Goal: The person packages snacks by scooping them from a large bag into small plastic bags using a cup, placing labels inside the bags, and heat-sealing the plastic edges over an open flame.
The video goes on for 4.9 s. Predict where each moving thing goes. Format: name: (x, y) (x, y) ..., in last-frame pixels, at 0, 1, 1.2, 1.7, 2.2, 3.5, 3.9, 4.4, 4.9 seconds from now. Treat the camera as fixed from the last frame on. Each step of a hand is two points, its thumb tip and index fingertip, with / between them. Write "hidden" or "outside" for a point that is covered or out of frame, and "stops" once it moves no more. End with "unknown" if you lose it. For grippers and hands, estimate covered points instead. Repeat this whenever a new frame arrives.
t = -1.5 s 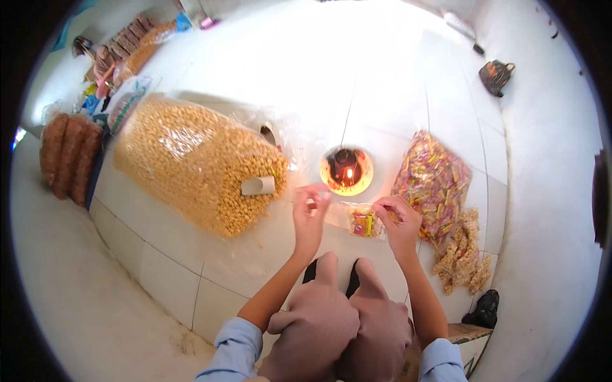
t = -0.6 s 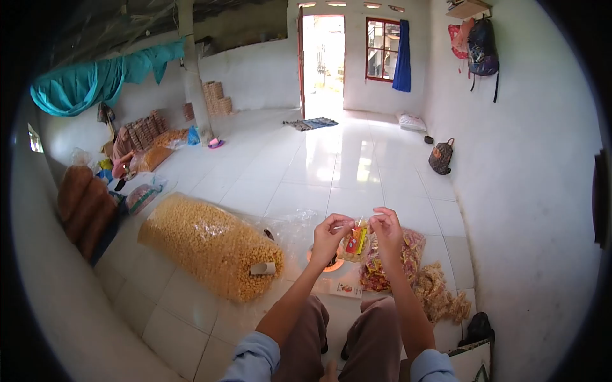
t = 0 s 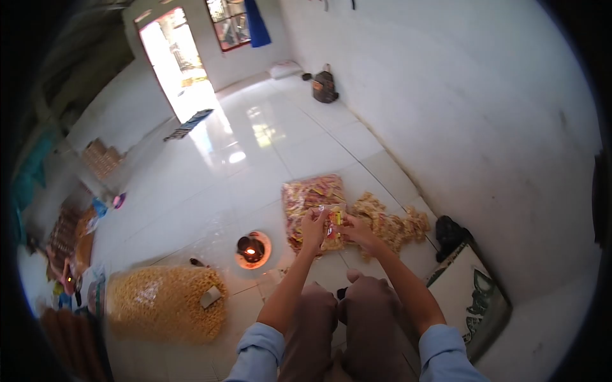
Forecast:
small filled snack bag with red-yellow label: (334, 225) (366, 231) hidden hidden hidden hidden hidden hidden hidden
small clear plastic bag: hidden hidden hidden (262, 278) (265, 280) (213, 252) (213, 251) (220, 256) (221, 260)
left hand: (327, 209)/(325, 213) (353, 232)/(352, 231) (307, 259)/(307, 259) (254, 293)/(255, 292) (261, 282)/(258, 283) (209, 258)/(201, 248) (213, 260)/(210, 261) (217, 265)/(217, 260) (218, 267)/(217, 262)
right hand: (334, 226)/(335, 223) (388, 241)/(390, 238) (336, 252)/(334, 253) (272, 274)/(271, 273) (267, 282)/(269, 277) (214, 244)/(213, 240) (214, 246)/(213, 243) (222, 247)/(219, 247) (225, 251)/(222, 251)

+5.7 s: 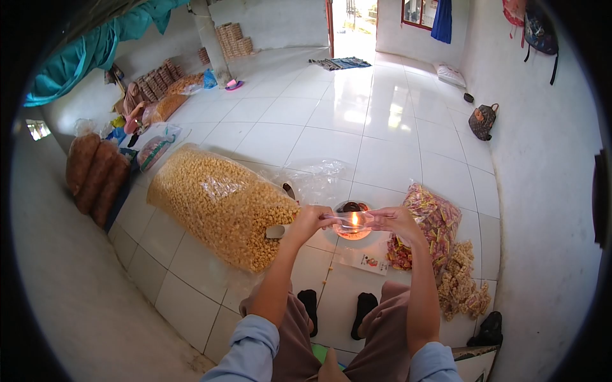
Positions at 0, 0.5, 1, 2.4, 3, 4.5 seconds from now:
small clear plastic bag: (352, 223) (350, 215) (338, 223) (257, 255) (257, 241) (265, 218)
white scoop cup: (276, 231) (276, 231) (276, 231) (282, 236) (271, 225) (262, 197)
left hand: (336, 224)/(332, 222) (333, 219)/(328, 204) (335, 228)/(334, 215) (263, 252)/(258, 252) (264, 238)/(258, 237) (274, 219)/(264, 216)
right hand: (375, 217)/(370, 212) (380, 212)/(375, 208) (343, 220)/(339, 215) (290, 240)/(280, 228) (282, 230)/(274, 214) (274, 194)/(261, 189)

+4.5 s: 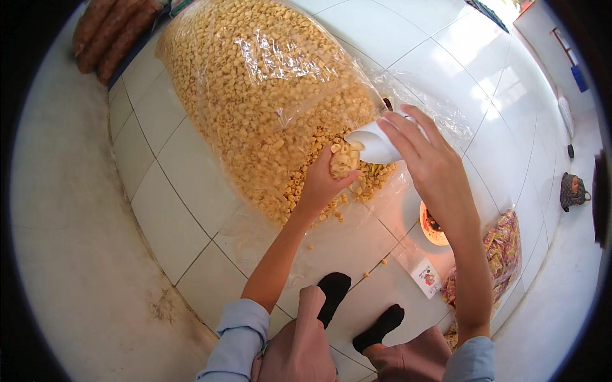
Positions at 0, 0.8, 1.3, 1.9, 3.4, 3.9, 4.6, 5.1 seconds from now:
small clear plastic bag: (343, 160) (338, 165) (355, 171) (348, 191) (352, 181) (396, 203) (534, 353) (476, 299)
white scoop cup: (380, 142) (359, 185) stops
left hand: (359, 173)/(343, 154) (330, 162)/(336, 154) (357, 172)/(354, 150) (348, 175)/(346, 169) (345, 152)/(349, 152) (393, 176)/(396, 172) (527, 367)/(557, 329) (475, 313)/(478, 294)
right hand: (414, 156)/(393, 125) (336, 191)/(349, 161) (361, 186)/(368, 156) (359, 177)/(358, 173) (365, 165)/(364, 158) (416, 183)/(425, 172) (550, 350)/(550, 341) (470, 302)/(470, 298)

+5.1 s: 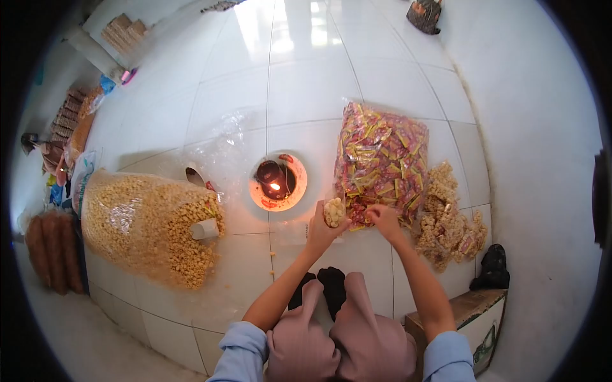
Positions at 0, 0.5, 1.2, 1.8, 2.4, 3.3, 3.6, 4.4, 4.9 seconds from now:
small clear plastic bag: (334, 212) (326, 222) (296, 236) (280, 266) (292, 272) (285, 282) (277, 278) (266, 287) (252, 287)
red and yellow label: hidden hidden (431, 154) (265, 350) (306, 325) (260, 323) (247, 309) (258, 276) (238, 285)
left hand: (351, 221)/(334, 205) (339, 227)/(325, 216) (346, 254)/(282, 211) (317, 280)/(259, 249) (326, 285)/(270, 254) (318, 285)/(261, 257) (315, 290)/(256, 253) (295, 288)/(292, 232) (284, 286)/(272, 227)
right hand: (368, 210)/(370, 206) (361, 209)/(363, 204) (471, 169)/(454, 150) (277, 356)/(276, 336) (291, 327)/(314, 315) (265, 321)/(269, 319) (258, 303)/(261, 301) (270, 276)/(278, 259) (264, 291)/(266, 272)

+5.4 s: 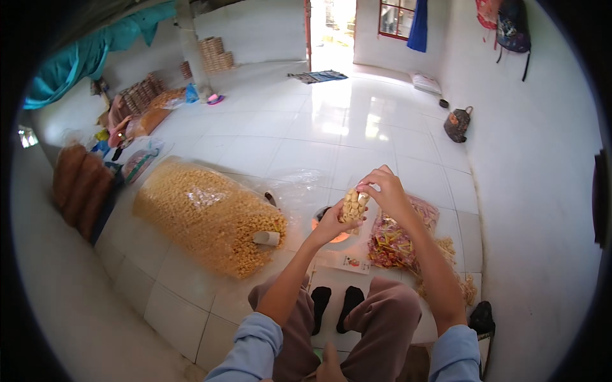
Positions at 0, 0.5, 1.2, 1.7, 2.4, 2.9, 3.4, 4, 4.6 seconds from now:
small clear plastic bag: (353, 208) (279, 207) (285, 211) (297, 211) (279, 218) (274, 211) (288, 210) (292, 217) (313, 218)
red and yellow label: (361, 192) (278, 189) (283, 192) (300, 194) (276, 200) (267, 194) hidden hidden hidden
left hand: (361, 220)/(361, 200) (288, 218)/(284, 203) (295, 218)/(289, 205) (300, 214)/(299, 205) (279, 210)/(278, 203) (269, 201)/(270, 194) (277, 195)/(280, 192) (282, 199)/(283, 197) (300, 202)/(298, 203)
right hand: (359, 190)/(361, 187) (278, 196)/(277, 185) (288, 191)/(292, 189) (300, 194)/(305, 193) (279, 204)/(280, 198) (274, 215)/(277, 205) (291, 226)/(293, 215) (292, 218)/(294, 207) (311, 196)/(312, 195)

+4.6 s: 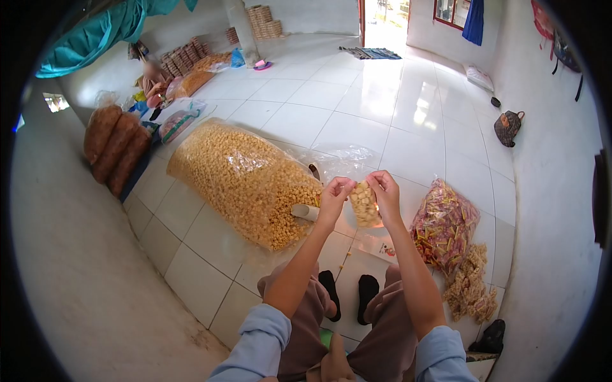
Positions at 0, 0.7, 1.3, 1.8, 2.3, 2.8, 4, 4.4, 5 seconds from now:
small clear plastic bag: (364, 202) (354, 203) (359, 200) (360, 200) (361, 199) (364, 198) (362, 207) (363, 207) (381, 217)
red and yellow label: hidden hidden (362, 196) (362, 196) (364, 196) (365, 195) (364, 204) (364, 206) (383, 209)
left hand: (353, 183)/(351, 184) (356, 187)/(354, 185) (355, 181)/(355, 180) (352, 179)/(353, 175) (349, 179)/(336, 172) (350, 178)/(341, 175) (349, 188)/(347, 183) (362, 191)/(358, 188) (378, 190)/(374, 188)
right hand: (366, 179)/(367, 178) (352, 192)/(359, 186) (369, 181)/(370, 179) (371, 180)/(373, 178) (376, 178)/(374, 175) (378, 177)/(378, 175) (377, 189)/(375, 187) (376, 190)/(376, 188) (395, 190)/(392, 188)

